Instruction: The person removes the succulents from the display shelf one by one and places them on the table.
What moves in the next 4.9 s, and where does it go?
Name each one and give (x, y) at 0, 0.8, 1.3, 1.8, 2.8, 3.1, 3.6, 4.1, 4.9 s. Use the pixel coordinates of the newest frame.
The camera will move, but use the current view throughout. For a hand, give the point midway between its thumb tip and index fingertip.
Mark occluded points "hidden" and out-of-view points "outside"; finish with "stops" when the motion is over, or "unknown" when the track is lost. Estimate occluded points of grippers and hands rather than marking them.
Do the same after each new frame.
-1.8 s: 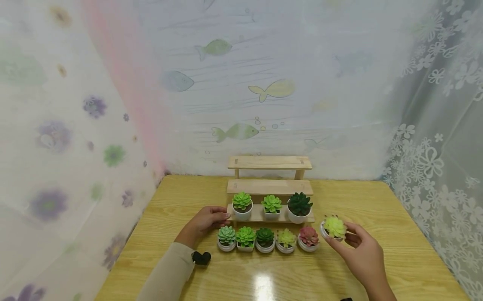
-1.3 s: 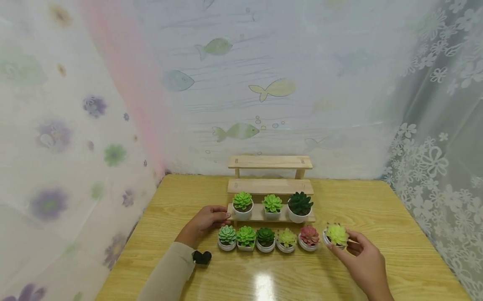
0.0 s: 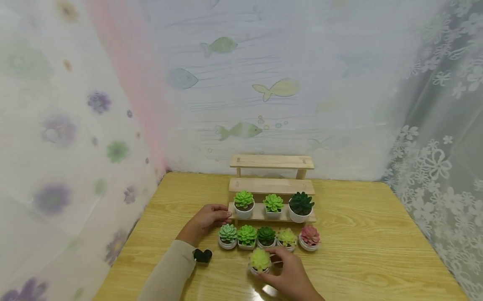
yellow-green succulent in white pot: (260, 262) (227, 263) stops
right hand: (257, 262) (224, 264) (224, 263) (229, 259) (239, 211) (240, 202) (241, 199) (242, 200) (280, 193)

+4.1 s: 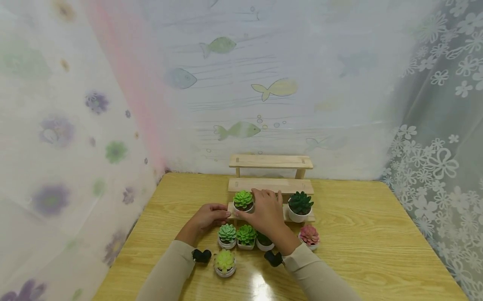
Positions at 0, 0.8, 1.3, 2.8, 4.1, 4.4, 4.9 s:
large dark green succulent in white pot: (300, 207) (300, 207) (301, 205) (297, 220) (266, 251) (260, 256) (253, 261)
right hand: (241, 200) (279, 193) (296, 199) (291, 217) (259, 248) (254, 253) (247, 258)

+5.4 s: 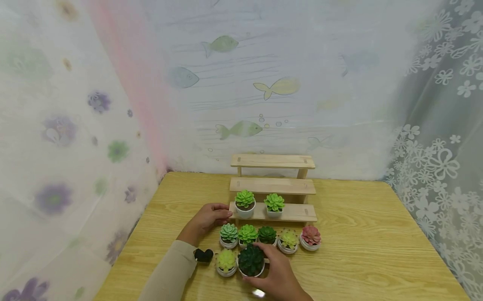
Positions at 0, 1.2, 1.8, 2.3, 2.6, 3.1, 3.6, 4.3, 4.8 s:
right hand: (245, 259) (245, 259) (250, 248) (267, 217) (270, 208) (270, 205) stops

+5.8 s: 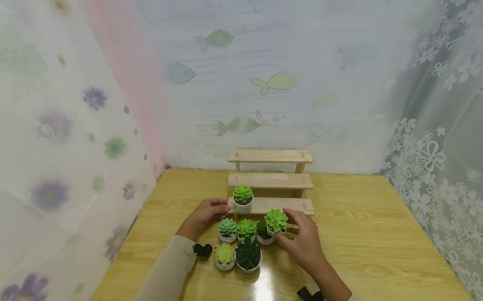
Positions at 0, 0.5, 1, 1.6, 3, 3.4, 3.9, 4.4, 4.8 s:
bright green succulent in square white pot: (276, 222) (277, 237) (277, 253) (274, 257) (270, 252) stops
right hand: (275, 222) (275, 238) (275, 253) (271, 256) (266, 241) (259, 222) (255, 206) (247, 198) (245, 200)

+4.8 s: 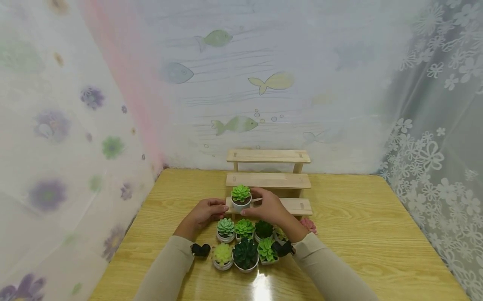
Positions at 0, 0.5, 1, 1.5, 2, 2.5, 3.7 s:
bright green succulent in round white pot: (241, 197) (241, 198) (241, 197) (241, 197) (249, 198) (262, 207) (290, 240)
right hand: (243, 200) (245, 200) (240, 200) (240, 199) (248, 200) (262, 208) (286, 239)

